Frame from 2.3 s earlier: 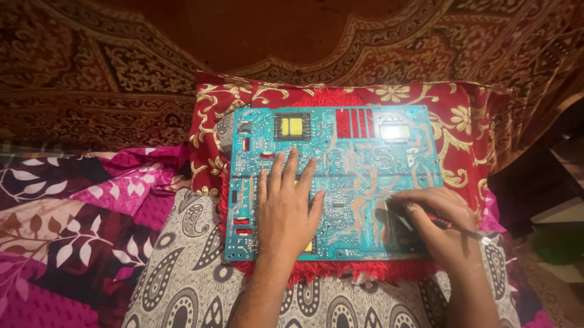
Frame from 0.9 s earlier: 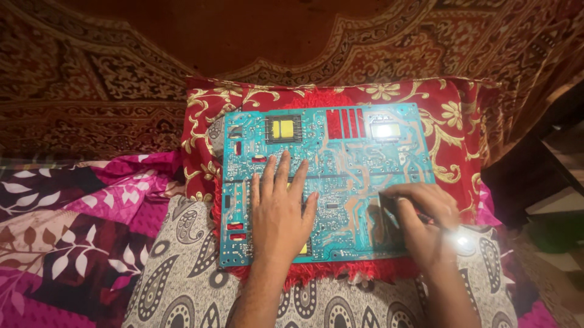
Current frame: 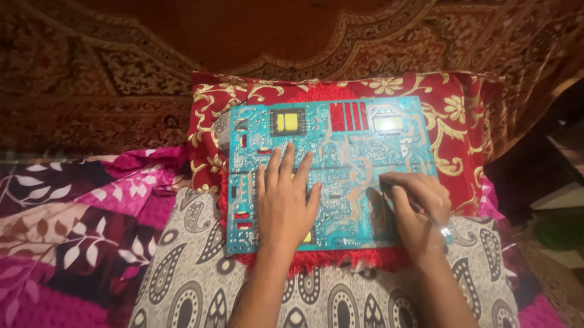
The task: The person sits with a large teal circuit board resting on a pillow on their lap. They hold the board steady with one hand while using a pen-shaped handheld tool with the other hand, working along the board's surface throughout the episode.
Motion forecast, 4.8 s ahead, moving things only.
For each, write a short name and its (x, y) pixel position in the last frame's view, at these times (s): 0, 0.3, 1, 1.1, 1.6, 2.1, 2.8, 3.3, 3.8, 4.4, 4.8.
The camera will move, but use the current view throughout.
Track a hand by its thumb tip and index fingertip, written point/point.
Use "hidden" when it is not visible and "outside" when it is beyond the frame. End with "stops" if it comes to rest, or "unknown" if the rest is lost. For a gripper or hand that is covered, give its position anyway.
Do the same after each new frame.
red and black pen-shaped tool: (416, 207) (427, 222) (427, 217) (426, 216) (421, 215) (426, 215) (420, 209) (417, 203) (417, 201) (421, 204) (416, 204)
right hand: (397, 184)/(388, 176) (406, 198)/(397, 192) (407, 193)/(396, 188) (405, 193)/(394, 186) (404, 194)/(394, 183) (407, 195)/(393, 182) (398, 190)/(392, 178) stops

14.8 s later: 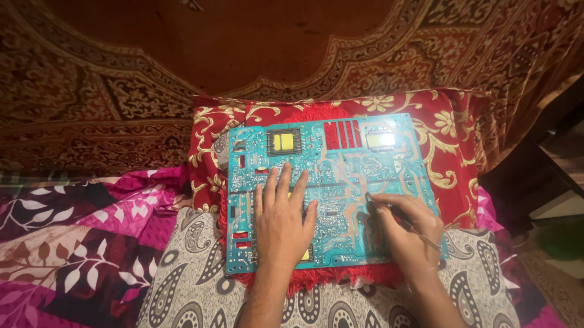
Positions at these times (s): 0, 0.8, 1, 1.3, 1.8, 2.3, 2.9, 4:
red and black pen-shaped tool: (404, 221) (405, 222) (407, 223) (407, 224) (405, 226) (410, 232) (414, 232) (418, 229)
right hand: (382, 208)/(379, 195) (385, 209)/(381, 197) (386, 209)/(382, 197) (387, 209)/(381, 198) (383, 210)/(377, 200) (387, 214)/(378, 209) (393, 214)/(381, 207) (395, 212)/(384, 206)

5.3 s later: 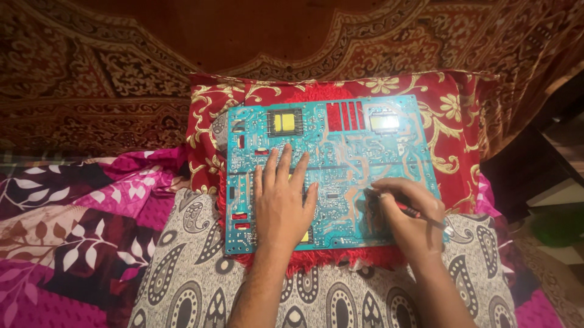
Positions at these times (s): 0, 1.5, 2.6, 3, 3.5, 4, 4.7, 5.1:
right hand: (384, 192)/(378, 183) (381, 195)/(373, 190) (373, 197)/(369, 189) (376, 197)/(371, 190) stops

